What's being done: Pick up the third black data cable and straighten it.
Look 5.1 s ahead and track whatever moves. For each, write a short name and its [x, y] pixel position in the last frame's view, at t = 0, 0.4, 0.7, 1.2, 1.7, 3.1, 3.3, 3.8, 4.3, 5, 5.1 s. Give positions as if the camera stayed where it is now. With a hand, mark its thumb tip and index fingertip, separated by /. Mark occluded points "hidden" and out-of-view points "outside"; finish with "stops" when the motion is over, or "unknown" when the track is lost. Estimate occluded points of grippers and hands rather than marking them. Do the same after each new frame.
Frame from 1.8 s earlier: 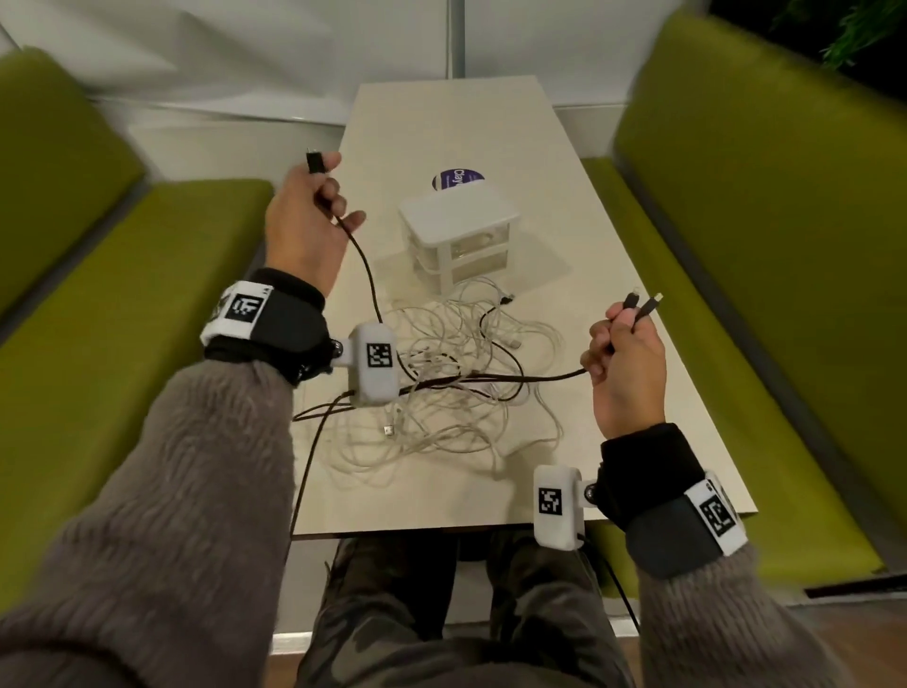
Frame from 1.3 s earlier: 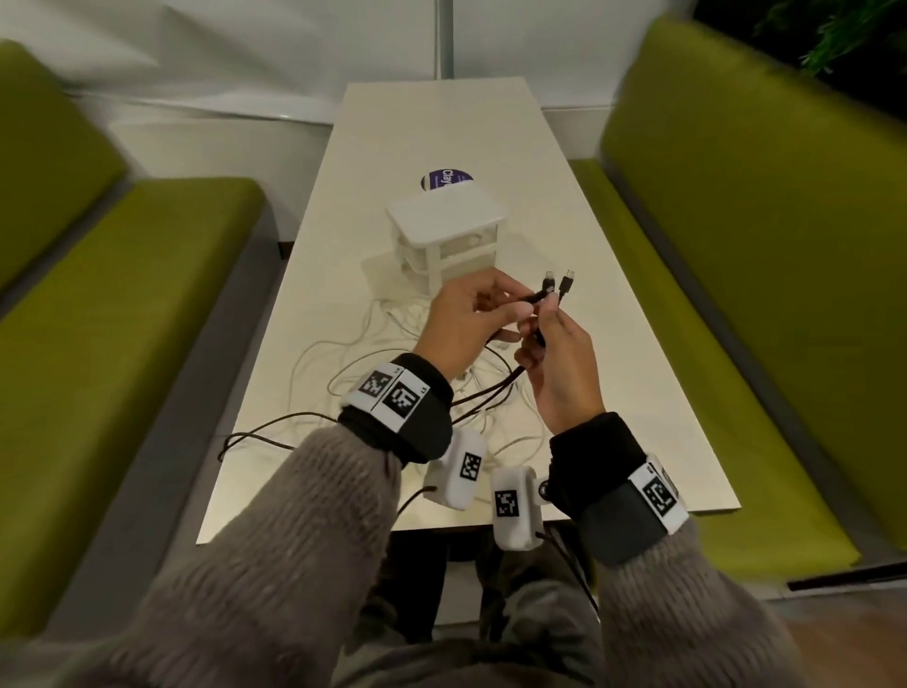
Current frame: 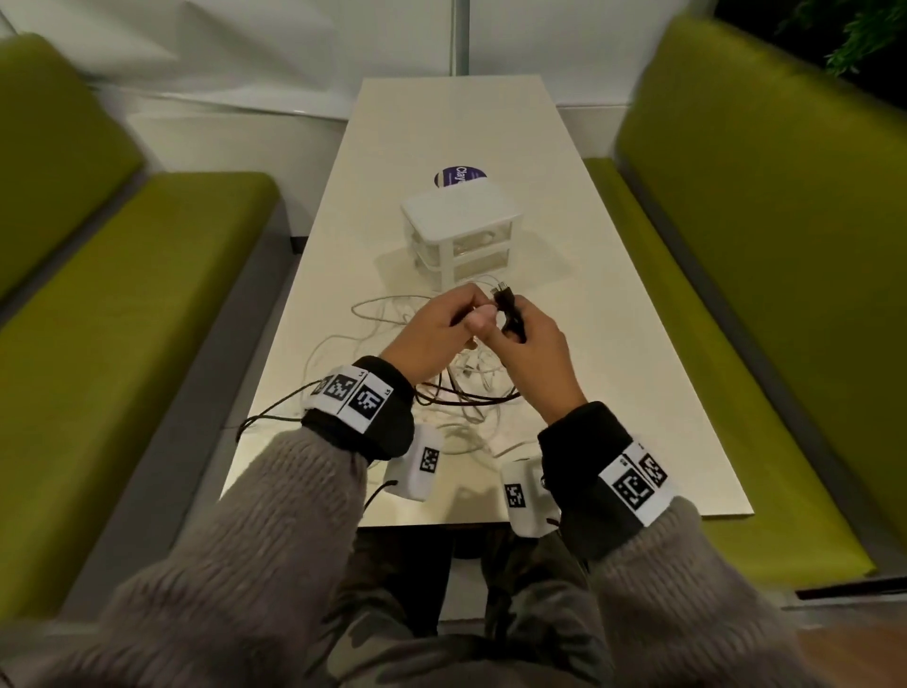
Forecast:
bundle of black data cables: [465, 401] [464, 414] [463, 411] [465, 424] [467, 416] [462, 430] [461, 418] [461, 426] [465, 410] [468, 414] [475, 402]
black data cable: [456, 380] [484, 340] [500, 329] [499, 284] [516, 346] [478, 327] [499, 325] [499, 334] [514, 305] [523, 291] [532, 295]
left hand: [491, 306]/[490, 323] [501, 342]/[510, 323] [478, 350]/[477, 360] [463, 307]/[466, 335] [495, 353]/[486, 373] [487, 331]/[474, 326] [464, 344]/[458, 338] [491, 335]/[479, 310] [475, 320]/[459, 323] [499, 325]/[503, 293] [507, 323]/[514, 341]
right hand: [472, 312]/[482, 312] [508, 307]/[501, 317] [546, 299]/[542, 329] [522, 295]/[529, 341] [554, 292]/[532, 336] [509, 324]/[506, 345] [536, 315]/[529, 342] [520, 310]/[511, 339] [557, 301]/[545, 327] [564, 281]/[549, 307] [591, 273]/[572, 300]

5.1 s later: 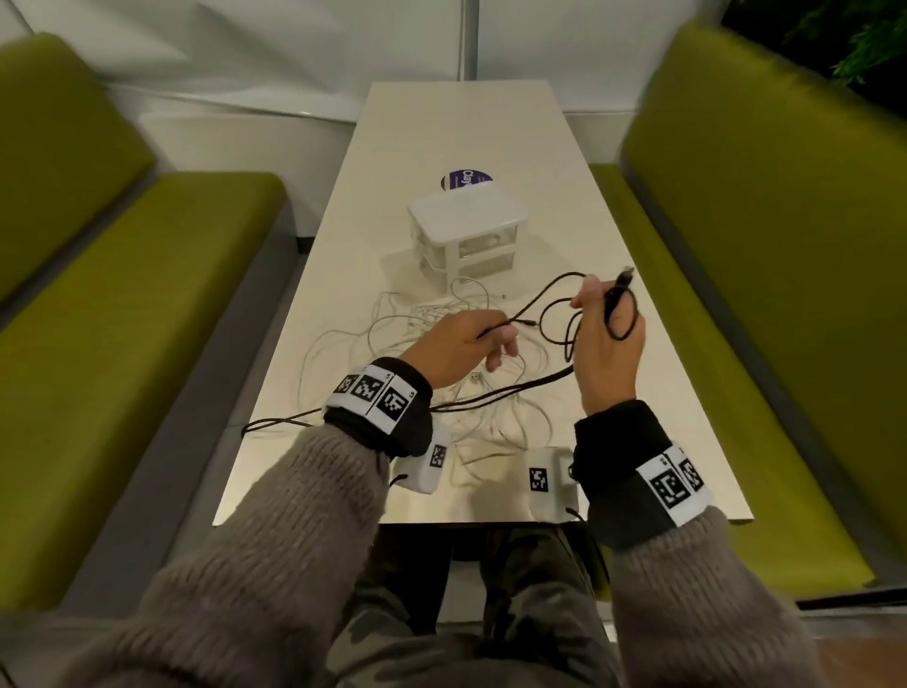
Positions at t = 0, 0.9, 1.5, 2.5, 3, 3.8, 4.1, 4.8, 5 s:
bundle of black data cables: [478, 401] [479, 428] [477, 431] [474, 416] [459, 429] [433, 416] [431, 429] [443, 429] [431, 429]
black data cable: [536, 296] [555, 270] [527, 327] [524, 305] [498, 370] [416, 250] [420, 407] [443, 304] [382, 351]
left hand: [510, 324]/[517, 343] [529, 331]/[542, 334] [490, 323]/[484, 346] [461, 314]/[468, 336] [347, 299]/[338, 277] [261, 245]/[253, 266] [387, 328]/[379, 298] [388, 351]/[397, 375] [219, 333]/[221, 360]
right hand: [595, 276]/[576, 302] [543, 293]/[530, 316] [542, 305]/[535, 311] [557, 307]/[548, 312] [554, 301]/[538, 314] [569, 292]/[560, 303] [541, 331]/[535, 306] [568, 318]/[540, 306] [579, 303]/[561, 314]

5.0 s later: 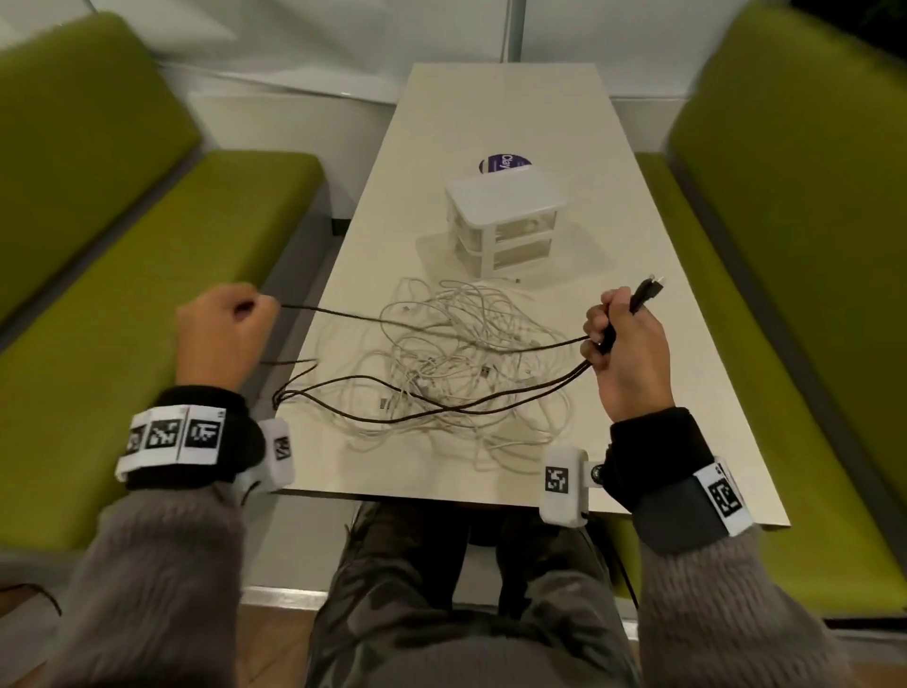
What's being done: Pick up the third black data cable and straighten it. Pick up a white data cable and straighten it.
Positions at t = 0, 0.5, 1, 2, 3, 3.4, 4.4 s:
bundle of black data cables: [461, 409] [397, 387] [520, 383] [498, 368] [517, 433] [530, 424] [526, 395]
black data cable: [418, 328] [529, 339] [549, 338] hidden hidden hidden hidden
white data cable: hidden hidden hidden hidden hidden [500, 357] [536, 271]
left hand: [264, 302]/[264, 328] [550, 348]/[544, 343] [546, 305]/[554, 308] [392, 380]/[370, 387] [489, 356]/[499, 362] [477, 351]/[491, 352] [552, 224]/[543, 236]
right hand: [620, 290]/[601, 300] [592, 273]/[566, 298] [566, 286]/[523, 288] [772, 291]/[747, 305] [669, 313]/[649, 328] [673, 315]/[653, 331] [556, 256]/[558, 244]

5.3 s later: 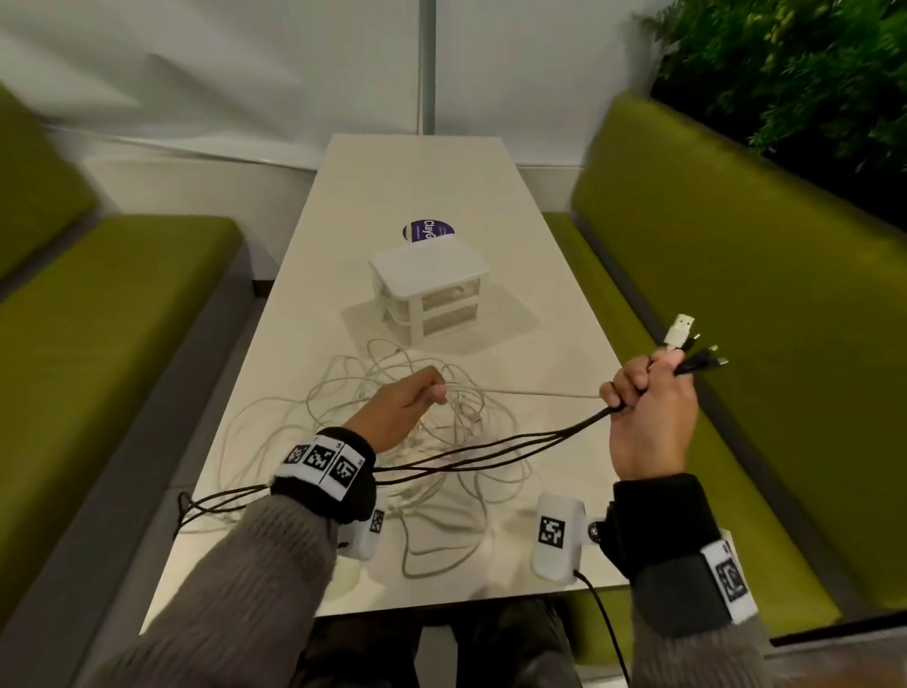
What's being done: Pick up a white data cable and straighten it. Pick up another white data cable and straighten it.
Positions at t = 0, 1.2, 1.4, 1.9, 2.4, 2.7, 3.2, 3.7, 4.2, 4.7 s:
bundle of black data cables: [475, 455] [483, 448] [458, 464] [464, 487] [470, 494] [475, 511] [432, 494] [406, 497] [431, 513] [455, 431]
white data cable: [517, 393] [531, 365] [510, 360] [485, 402] [501, 319] [495, 320] [297, 433] [367, 487] [476, 425] [475, 422]
left hand: [446, 384]/[442, 400] [428, 381]/[417, 408] [457, 368]/[450, 393] [483, 357]/[481, 381] [459, 371]/[460, 397] [509, 377]/[502, 383] [258, 394]/[273, 396] [157, 482]/[89, 431] [491, 412]/[484, 413] [432, 446]/[418, 479]
right hand: [676, 346]/[652, 360] [714, 326]/[685, 343] [585, 330]/[588, 349] [500, 350]/[500, 359] [567, 346]/[552, 368] [519, 358]/[500, 375] [600, 352]/[564, 383] [630, 346]/[595, 374] [488, 372]/[479, 378] [563, 344]/[568, 345]

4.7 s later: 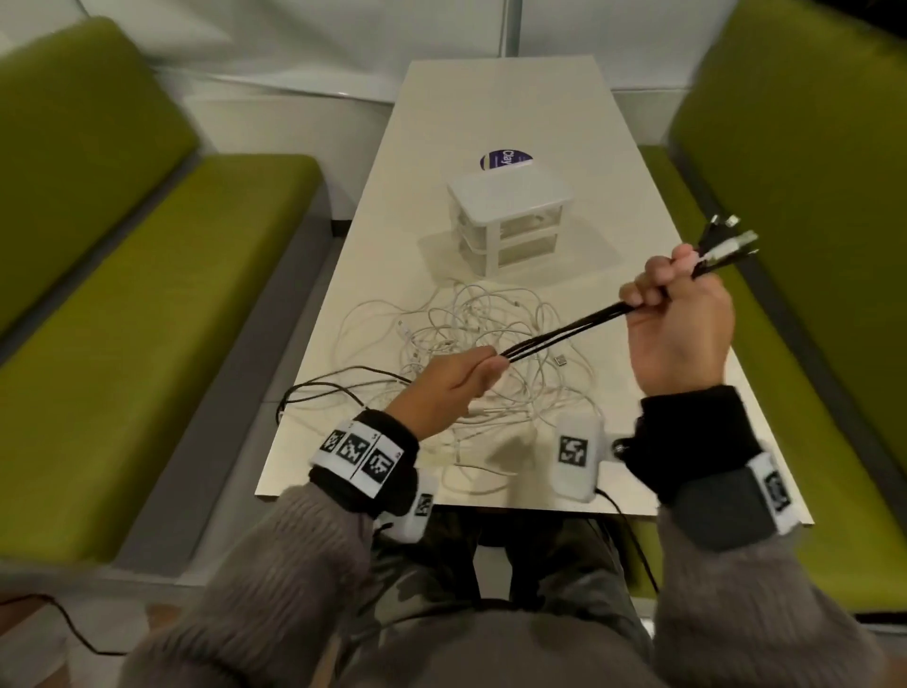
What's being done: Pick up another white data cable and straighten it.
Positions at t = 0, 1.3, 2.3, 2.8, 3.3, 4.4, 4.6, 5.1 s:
bundle of black data cables: [531, 345] hidden [548, 401] [522, 443] [532, 441] [549, 429] [550, 419] [556, 379]
white data cable: [553, 338] hidden [555, 398] [551, 437] [557, 435] [564, 421] [560, 418] [586, 367]
white data cable: hidden hidden hidden hidden [510, 400] [557, 319] [571, 300] [620, 337]

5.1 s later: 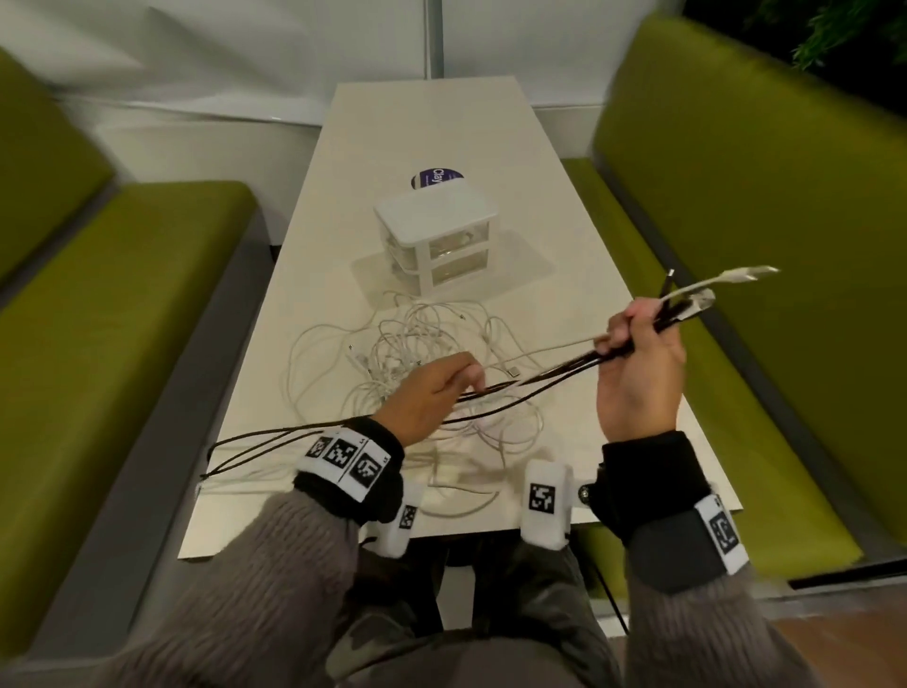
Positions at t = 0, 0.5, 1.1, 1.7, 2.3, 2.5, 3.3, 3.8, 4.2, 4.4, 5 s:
bundle of black data cables: [489, 399] [472, 451] [473, 432] [470, 446] [448, 403] [450, 392] [465, 428] [449, 408] [453, 437] [454, 433] [408, 441]
white data cable: [517, 383] hidden hidden hidden [462, 407] [464, 398] hidden hidden hidden [472, 444] [442, 449]
white data cable: [546, 350] [485, 347] [503, 322] [489, 327] [482, 311] [494, 317] [492, 333] [500, 324] [470, 315] [474, 317] [448, 360]
left hand: [481, 366]/[482, 391] [475, 309]/[478, 332] [469, 333]/[482, 338] [477, 324]/[486, 333] [439, 328]/[443, 348] [441, 341]/[440, 357] [486, 323]/[491, 332] [446, 337]/[446, 358] [464, 313]/[464, 319] [459, 309]/[459, 319] [188, 351]/[139, 330]
right hand: [639, 303]/[629, 312] [510, 312]/[511, 317] [546, 303]/[543, 299] [473, 317]/[475, 328] [543, 268]/[519, 289] [583, 274]/[556, 287] [490, 302]/[493, 320] [579, 278]/[560, 291] [460, 314]/[468, 314] [452, 316]/[457, 317] [530, 332]/[498, 304]

